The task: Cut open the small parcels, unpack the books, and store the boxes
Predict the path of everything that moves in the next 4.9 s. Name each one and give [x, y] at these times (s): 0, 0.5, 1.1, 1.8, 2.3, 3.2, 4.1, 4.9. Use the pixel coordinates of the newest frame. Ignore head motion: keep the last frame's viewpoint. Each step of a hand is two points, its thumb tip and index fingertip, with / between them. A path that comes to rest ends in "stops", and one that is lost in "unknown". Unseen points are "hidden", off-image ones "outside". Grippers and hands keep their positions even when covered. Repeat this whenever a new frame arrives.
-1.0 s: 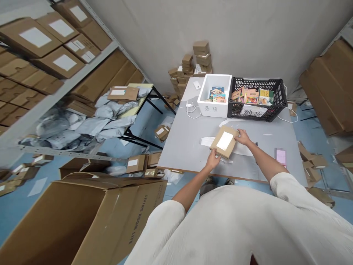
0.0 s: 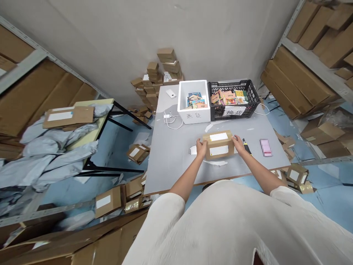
small brown cardboard parcel: [218, 145] [219, 149] [220, 151] [217, 151] [218, 147] [219, 147] [219, 141] [203, 144]
left hand: [205, 140]/[200, 138] [206, 150]/[201, 147] [208, 155]/[204, 147] [207, 154]/[202, 150] [207, 143]/[200, 141] [208, 150]/[204, 147] [215, 146]/[212, 138] [202, 147]/[196, 140]
right hand: [232, 137]/[233, 135] [232, 147]/[232, 149] [232, 149]/[235, 142] [229, 151]/[231, 146] [229, 147]/[233, 137] [233, 146]/[232, 146] [224, 144]/[226, 136] [213, 145]/[211, 145]

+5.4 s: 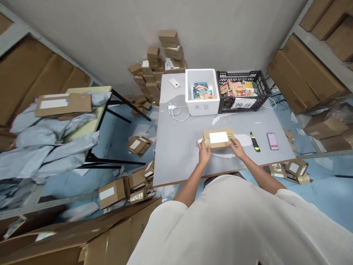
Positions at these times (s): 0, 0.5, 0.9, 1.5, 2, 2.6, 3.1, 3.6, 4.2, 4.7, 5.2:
small brown cardboard parcel: [218, 138] [228, 138] stops
black and yellow utility knife: [255, 142] [255, 142] [254, 140] [252, 140] [255, 135] [230, 136] [227, 136] [227, 136] [231, 135] [250, 132] [254, 135]
left hand: [209, 146]/[205, 138] [219, 147]/[219, 140] [223, 149]/[222, 142] [222, 149]/[220, 141] [222, 150]/[222, 141] [220, 153]/[222, 142] [220, 152]/[222, 142] [219, 153]/[222, 142] [223, 150]/[222, 141] [224, 150]/[222, 141] [231, 145]/[231, 138]
right hand: [229, 142]/[229, 139] [245, 142]/[243, 140] [253, 146]/[253, 142] [251, 145]/[251, 141] [253, 134]/[254, 136] [231, 138]/[228, 137] [229, 137]/[227, 137] [228, 137]/[226, 137] [234, 136]/[233, 136] [253, 134]/[252, 135] [257, 137]/[255, 138]

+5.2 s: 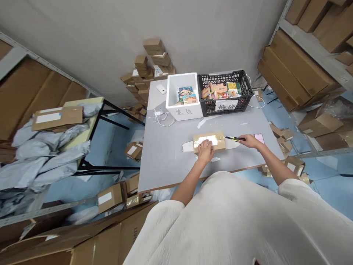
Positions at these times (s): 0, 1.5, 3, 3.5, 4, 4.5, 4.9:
small brown cardboard parcel: [209, 142] [208, 143] [209, 143] [209, 142] [209, 143] [210, 141] [216, 137]
black and yellow utility knife: [236, 138] [237, 144] [232, 142] [233, 139] [225, 133] [220, 133] [226, 137]
left hand: [212, 150]/[212, 142] [215, 150]/[215, 141] [214, 142]/[215, 132] [213, 142]/[214, 134] [216, 150]/[214, 139] [210, 150]/[206, 142] [213, 142]/[210, 135]
right hand: [239, 141]/[238, 141] [233, 146]/[237, 148] [233, 144]/[231, 140] [235, 140]/[233, 136] [226, 136]/[225, 132] [220, 136]/[221, 135] [225, 140]/[226, 140]

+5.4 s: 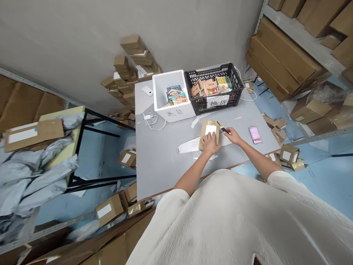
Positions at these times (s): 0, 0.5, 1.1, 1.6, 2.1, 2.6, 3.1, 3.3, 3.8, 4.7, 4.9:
small brown cardboard parcel: [210, 135] [204, 142] stops
black and yellow utility knife: [224, 130] [225, 141] [228, 136] [225, 136] [230, 142] [226, 138] [227, 141] [228, 142] [228, 138] [222, 135] [221, 135]
left hand: [219, 146]/[215, 132] [212, 147]/[214, 136] [214, 147]/[214, 140] [213, 148]/[214, 140] [213, 147]/[215, 138] [209, 139]/[210, 131] [209, 139]/[210, 130] [209, 139]/[209, 131] [209, 139]/[210, 132] [202, 152]/[195, 140] [201, 150]/[192, 139]
right hand: [223, 132]/[225, 131] [219, 138]/[222, 139] [229, 137]/[228, 137] [225, 138]/[227, 138] [229, 144]/[233, 146] [228, 139]/[226, 140] [228, 144]/[226, 140] [228, 144]/[225, 140] [227, 140]/[226, 136] [222, 138]/[222, 136] [221, 137]/[221, 136]

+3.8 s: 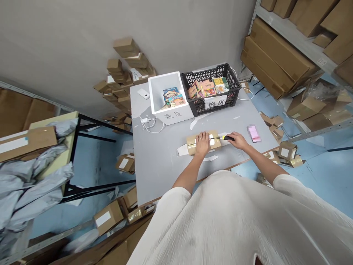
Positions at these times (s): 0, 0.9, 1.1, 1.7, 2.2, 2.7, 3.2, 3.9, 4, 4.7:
small brown cardboard parcel: [204, 142] [204, 142] [204, 141] [211, 142] [210, 137] [212, 140] [210, 138] stops
black and yellow utility knife: [227, 138] [222, 135] [221, 135] [229, 136] [226, 137] [227, 132] [212, 138] [206, 136] stops
left hand: [209, 140]/[209, 132] [202, 153]/[194, 141] [201, 150]/[191, 141] [201, 144]/[194, 140] [203, 150]/[195, 141] [202, 148]/[195, 140] [202, 150]/[202, 143] [201, 153]/[203, 143] [201, 152]/[203, 143] [201, 148]/[203, 143]
right hand: [227, 140]/[225, 136] [221, 138]/[221, 136] [220, 137]/[221, 136] [227, 136]/[228, 136] [224, 138]/[226, 138] [226, 133]/[226, 131] [215, 138]/[213, 138] [206, 137]/[208, 139] stops

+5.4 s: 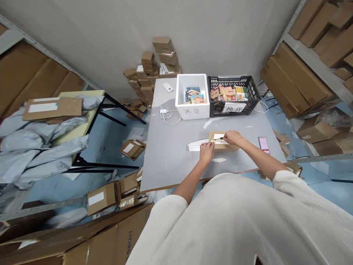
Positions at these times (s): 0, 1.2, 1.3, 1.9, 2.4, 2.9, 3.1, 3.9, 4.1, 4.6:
black and yellow utility knife: [223, 138] [248, 144] [248, 144] [242, 140] [245, 143] [244, 143] [248, 144] [245, 145] [243, 143] [249, 137]
left hand: [213, 148]/[216, 142] [228, 150]/[230, 141] [227, 149]/[229, 141] [225, 150]/[228, 142] [226, 151]/[229, 142] [227, 150]/[229, 141] [228, 149]/[230, 140] [227, 140]/[230, 132] stops
right hand: [223, 138]/[225, 139] [250, 144]/[250, 146] [248, 145]/[248, 146] [245, 139]/[242, 140] [248, 143]/[248, 147] [246, 144]/[245, 147] [249, 145]/[249, 147] [246, 147]/[244, 142] [245, 146]/[243, 141] [250, 140]/[249, 135]

